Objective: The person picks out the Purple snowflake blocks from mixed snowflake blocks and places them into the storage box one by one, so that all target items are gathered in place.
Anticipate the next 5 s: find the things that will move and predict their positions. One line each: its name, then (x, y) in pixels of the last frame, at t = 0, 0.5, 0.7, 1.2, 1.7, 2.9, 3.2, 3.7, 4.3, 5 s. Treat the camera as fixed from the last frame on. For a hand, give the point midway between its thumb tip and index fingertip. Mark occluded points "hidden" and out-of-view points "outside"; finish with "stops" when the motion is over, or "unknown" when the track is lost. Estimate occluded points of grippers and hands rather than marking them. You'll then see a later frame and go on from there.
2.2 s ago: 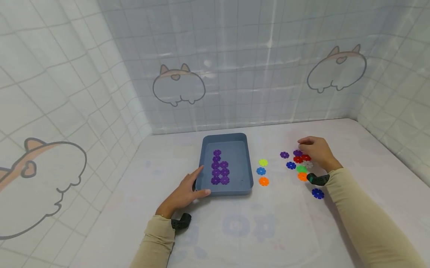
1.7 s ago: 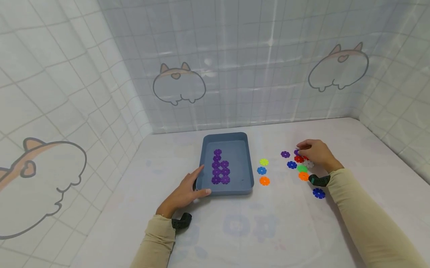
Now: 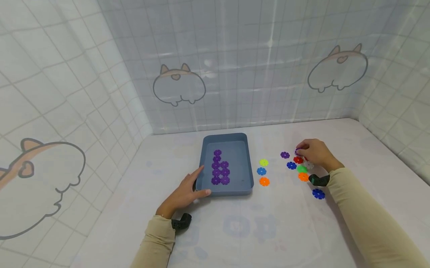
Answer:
purple snowflake block: (298, 153) (290, 149) (283, 148) (256, 146) (238, 146) (226, 155) (227, 156) stops
right hand: (292, 151) (285, 146) (278, 146) (252, 146) (234, 145) (222, 153) stops

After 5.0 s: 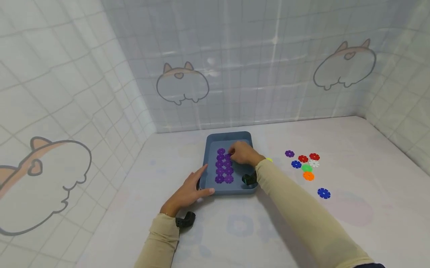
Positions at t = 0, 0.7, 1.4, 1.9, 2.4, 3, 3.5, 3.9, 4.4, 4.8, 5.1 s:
purple snowflake block: (290, 153) (290, 153) (290, 153) (290, 153) (288, 153) (287, 151) (269, 148) (256, 146) (239, 145) (233, 147) (231, 147)
right hand: (224, 155) (230, 143) (268, 143) (284, 146) (284, 153) (282, 149) (264, 145) (252, 143) (234, 145) (228, 146) (226, 146)

